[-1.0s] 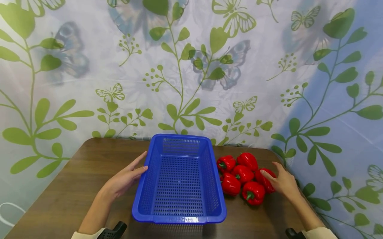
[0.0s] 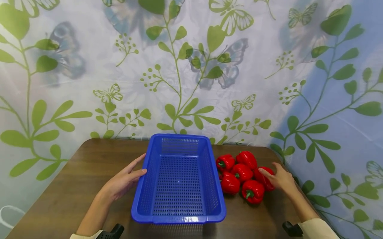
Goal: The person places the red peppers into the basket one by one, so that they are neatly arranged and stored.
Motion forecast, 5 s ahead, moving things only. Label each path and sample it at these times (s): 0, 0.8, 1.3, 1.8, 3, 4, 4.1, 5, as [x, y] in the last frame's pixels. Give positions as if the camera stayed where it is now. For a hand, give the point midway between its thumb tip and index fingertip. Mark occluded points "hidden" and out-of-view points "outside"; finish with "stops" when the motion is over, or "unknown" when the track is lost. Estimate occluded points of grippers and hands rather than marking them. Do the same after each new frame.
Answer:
red bell pepper: [264, 179] [264, 179] [265, 177] [265, 175] [259, 160] [237, 148] [234, 147] [201, 141]
right hand: [272, 167] [271, 167] [270, 168] [269, 167] [262, 158] [239, 146] [236, 145] [203, 140]

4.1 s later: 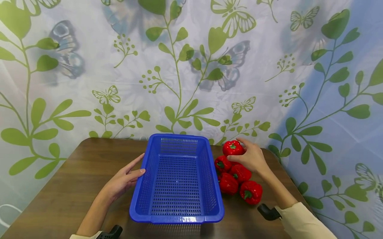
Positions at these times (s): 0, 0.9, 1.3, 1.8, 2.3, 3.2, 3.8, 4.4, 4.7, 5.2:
red bell pepper: [233, 150] [201, 143] [188, 142] [176, 145] [169, 146] [169, 151] [168, 152] [168, 154] stops
right hand: [236, 147] [203, 141] [189, 140] [178, 143] [171, 143] [170, 148] [170, 150] stops

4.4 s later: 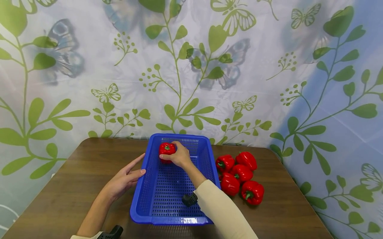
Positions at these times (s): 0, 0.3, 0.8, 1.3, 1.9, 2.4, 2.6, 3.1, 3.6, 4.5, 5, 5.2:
right hand: [169, 149] [170, 150] [171, 150] [171, 150] [172, 148] [173, 140] [177, 138] [192, 136] [203, 139] [220, 148] [226, 156] [231, 159]

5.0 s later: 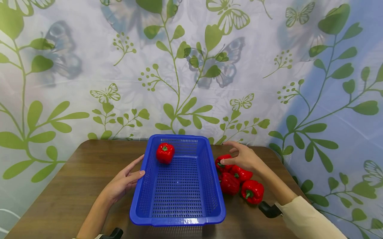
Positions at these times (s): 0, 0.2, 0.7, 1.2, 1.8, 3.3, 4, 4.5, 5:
red bell pepper: [253, 192] [253, 192] [253, 192] [253, 192] [253, 192] [253, 192] [256, 186] [252, 173] [242, 158]
right hand: [225, 153] [230, 156] [243, 167] [250, 181] [254, 191] [255, 194] [257, 188] [250, 175] [240, 161]

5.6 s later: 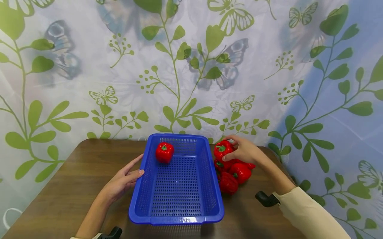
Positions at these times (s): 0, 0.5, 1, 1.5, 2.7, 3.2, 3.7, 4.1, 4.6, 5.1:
red bell pepper: [224, 151] [211, 144] [203, 143] [194, 144] [187, 153] [186, 154] stops
right hand: [225, 149] [214, 141] [205, 139] [196, 140] [190, 151] [188, 152] [188, 153] [189, 153] [189, 152] [191, 148]

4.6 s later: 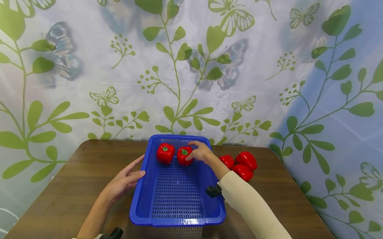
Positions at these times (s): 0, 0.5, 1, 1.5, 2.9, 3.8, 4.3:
right hand: [190, 153] [192, 149] [197, 145] [203, 147] [229, 167] [228, 179] [227, 183]

